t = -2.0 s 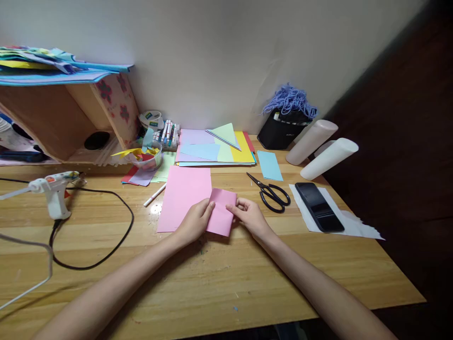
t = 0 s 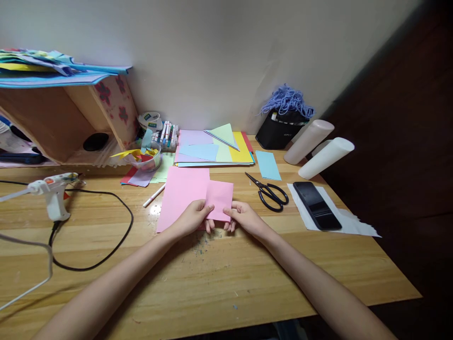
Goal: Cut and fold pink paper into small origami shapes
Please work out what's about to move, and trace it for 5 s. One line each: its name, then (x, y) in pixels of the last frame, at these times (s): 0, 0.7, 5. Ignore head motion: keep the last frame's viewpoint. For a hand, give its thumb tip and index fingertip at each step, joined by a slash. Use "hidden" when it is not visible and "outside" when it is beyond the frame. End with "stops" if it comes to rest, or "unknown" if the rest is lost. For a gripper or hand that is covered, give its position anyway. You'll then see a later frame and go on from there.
small pink paper piece: (219, 201) (218, 200) (217, 189)
left hand: (218, 205)/(215, 214) (216, 205)/(207, 216) (200, 194)/(193, 183)
right hand: (222, 209)/(222, 215) (222, 210)/(223, 218) (227, 186)/(221, 186)

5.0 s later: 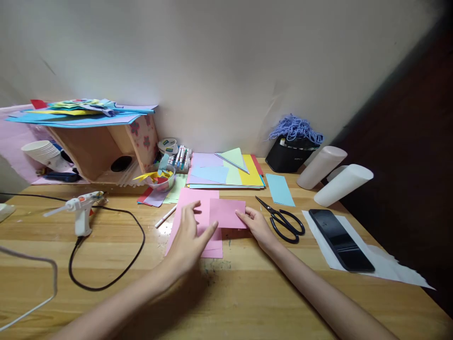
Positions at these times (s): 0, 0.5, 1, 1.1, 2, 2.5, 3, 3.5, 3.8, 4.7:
small pink paper piece: (227, 213) (220, 206) (221, 213) (226, 213) (230, 229) (233, 232) (235, 232) (236, 233) (237, 228) (245, 229)
left hand: (210, 219)/(203, 206) (219, 216)/(215, 221) (216, 217)/(216, 214) (211, 211)/(213, 215) (205, 223)/(212, 203) (215, 226)/(225, 214) stops
right hand: (237, 211)/(231, 210) (222, 218)/(223, 221) (236, 213)/(238, 216) (244, 214)/(245, 217) (243, 225)/(244, 210) (244, 220)/(242, 216) (245, 227)/(238, 220) (247, 229)/(239, 227) (242, 226)/(239, 224) (249, 229)/(246, 227)

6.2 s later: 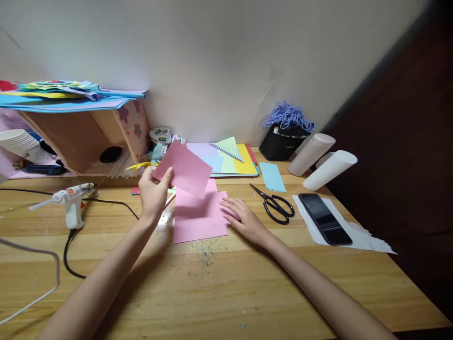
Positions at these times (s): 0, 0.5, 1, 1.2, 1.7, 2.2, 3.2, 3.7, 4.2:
small pink paper piece: (184, 168) (223, 203) (220, 207) (220, 207) (225, 219) (224, 220) (224, 221) (224, 220) (222, 235)
left hand: (173, 171)/(168, 175) (214, 202)/(209, 211) (218, 205)/(220, 213) (217, 204)/(212, 217) (220, 211)/(213, 223) (220, 212)/(221, 220) (218, 212)/(214, 223) (220, 212)/(218, 223) (236, 209)/(231, 212)
right hand: (225, 217)/(219, 205) (240, 206)/(232, 192) (228, 218)/(219, 200) (219, 228)/(218, 201) (232, 212)/(232, 213) (233, 211)/(234, 213) (237, 205)/(236, 220) (231, 212)/(233, 221) (226, 219)/(232, 230)

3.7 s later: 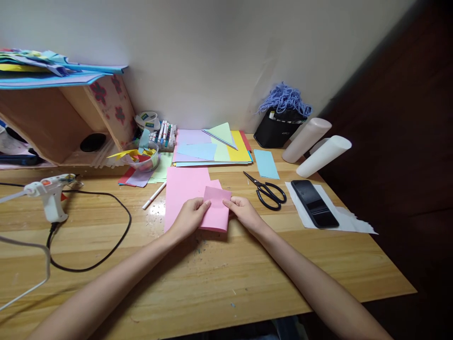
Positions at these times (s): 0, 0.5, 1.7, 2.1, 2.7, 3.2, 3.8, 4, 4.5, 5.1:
small pink paper piece: (216, 209) (214, 223) (228, 215) (227, 209) (233, 209) (231, 208) (232, 196) (230, 202) (228, 199) (226, 200)
left hand: (212, 201)/(210, 211) (228, 197)/(223, 201) (225, 202)/(220, 209) (220, 197)/(216, 204) (217, 199)/(212, 205) (222, 195)/(216, 199) (235, 211)/(233, 182) (216, 197)/(220, 174) (207, 196)/(214, 187) (212, 197)/(214, 189)
right hand: (223, 200)/(225, 209) (217, 207)/(224, 218) (233, 196)/(234, 198) (248, 183)/(245, 185) (239, 190)/(236, 194) (238, 191)/(236, 194) (234, 195)/(235, 199) (236, 193)/(235, 195) (235, 191)/(238, 183) (234, 196)/(237, 192)

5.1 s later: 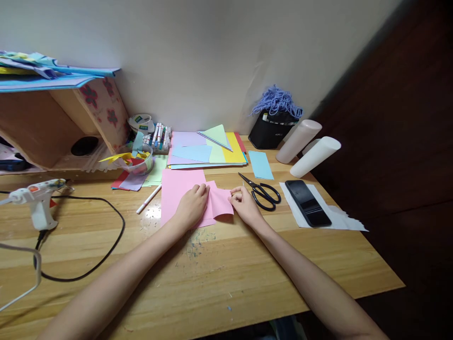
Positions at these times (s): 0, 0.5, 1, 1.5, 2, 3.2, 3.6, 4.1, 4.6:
large pink paper sheet: (180, 191) (180, 191) (180, 191) (180, 191) (180, 191) (180, 191) (185, 203) (183, 152) (189, 149)
small pink paper piece: (211, 183) (211, 183) (211, 183) (211, 183) (210, 187) (215, 202) (235, 185) stops
small pink paper piece: (222, 202) (224, 197) (225, 197) (233, 198) (213, 202) (217, 200) (234, 185) stops
small pink paper piece: hidden hidden (210, 207) (211, 208) (201, 196) hidden hidden hidden hidden
left hand: (207, 199)/(209, 191) (207, 198)/(210, 187) (211, 202)/(211, 186) (210, 202)/(212, 186) (210, 190)/(203, 180) (203, 198)/(202, 190) (178, 185)/(172, 178) (174, 134)/(166, 127) (181, 134)/(176, 121)
right hand: (229, 197)/(232, 194) (230, 195)/(235, 191) (232, 198)/(230, 196) (239, 206)/(234, 202) (214, 206)/(207, 206) (227, 204)/(227, 185) (238, 188)/(242, 179) stops

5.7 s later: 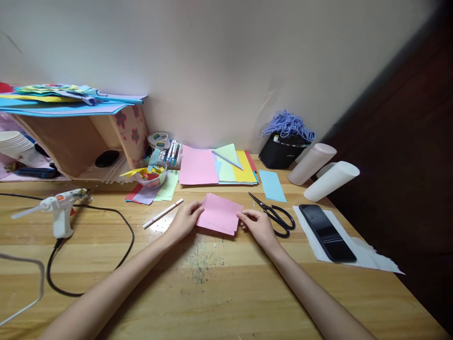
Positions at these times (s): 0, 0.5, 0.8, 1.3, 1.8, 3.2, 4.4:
small pink paper piece: (219, 217) (209, 216) (206, 212) stops
small pink paper piece: (221, 213) (233, 205) (221, 218) (221, 227) (220, 229) (220, 242) (223, 244)
left hand: (205, 208)/(208, 211) (198, 204)/(198, 199) (220, 217)/(219, 228) (223, 225)/(227, 231) (221, 224)/(223, 230) (222, 230)/(213, 242) (224, 232)/(215, 245)
right hand: (237, 213)/(238, 218) (243, 214)/(244, 212) (229, 224)/(229, 220) (230, 232)/(218, 219) (227, 235)/(217, 223) (231, 222)/(231, 225) (227, 229)/(232, 235)

